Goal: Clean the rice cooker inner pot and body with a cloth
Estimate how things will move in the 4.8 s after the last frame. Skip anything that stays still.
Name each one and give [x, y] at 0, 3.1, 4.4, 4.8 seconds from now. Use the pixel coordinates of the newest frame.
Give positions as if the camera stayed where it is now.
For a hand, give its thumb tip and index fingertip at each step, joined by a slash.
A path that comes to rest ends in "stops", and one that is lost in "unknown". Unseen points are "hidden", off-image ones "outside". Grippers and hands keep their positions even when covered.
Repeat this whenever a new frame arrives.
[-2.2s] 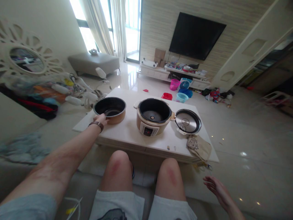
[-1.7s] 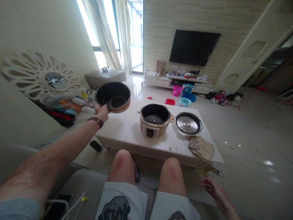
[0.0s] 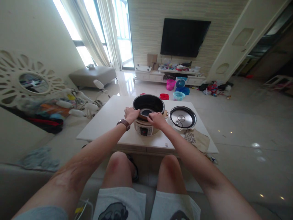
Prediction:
dark inner pot with copper exterior: [149, 107] [122, 108] stops
cream and maroon cooker lid: [183, 118] [195, 119] hidden [167, 100]
left hand: [140, 111]/[137, 111] [153, 112]/[161, 117] [127, 104]/[133, 106] [121, 110]/[122, 111]
right hand: [147, 118]/[149, 119] [204, 113]/[205, 113] unknown

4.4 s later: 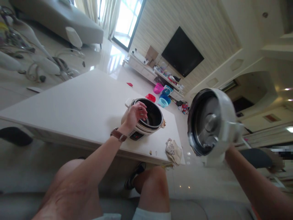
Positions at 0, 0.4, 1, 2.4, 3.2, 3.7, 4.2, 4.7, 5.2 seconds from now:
cream and maroon cooker lid: hidden [167, 110] [148, 112] [151, 112] [149, 113] stops
left hand: [141, 103]/[145, 108] [121, 103]/[122, 105] [125, 107]/[124, 109] [127, 109]/[126, 110] stops

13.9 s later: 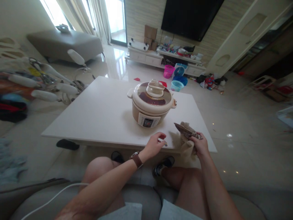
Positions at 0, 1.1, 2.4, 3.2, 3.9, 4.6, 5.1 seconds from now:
beige patterned cloth: [189, 138] [128, 95] [123, 100] [136, 95] [141, 90] [147, 100] [131, 103]
left hand: [165, 141]/[166, 137] [139, 101]/[135, 95] [126, 102]/[125, 101] [143, 105]/[142, 101] [146, 95]/[145, 95] [149, 115]/[149, 111] unknown
right hand: [189, 137]/[193, 133] [172, 121]/[173, 120] [172, 110]/[174, 107] stops

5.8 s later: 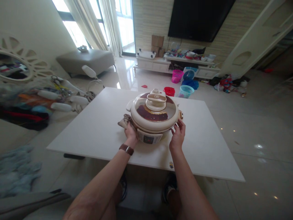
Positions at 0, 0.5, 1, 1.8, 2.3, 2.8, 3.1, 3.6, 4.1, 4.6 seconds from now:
beige patterned cloth: [125, 122] [126, 123] [125, 124] [144, 112] [122, 114] [122, 117] [122, 119] [157, 123] [138, 109] [138, 108]
left hand: [129, 121]/[131, 122] [131, 123]/[129, 120] [130, 123]/[131, 122] [151, 128]/[152, 121] [128, 117]/[128, 114] unknown

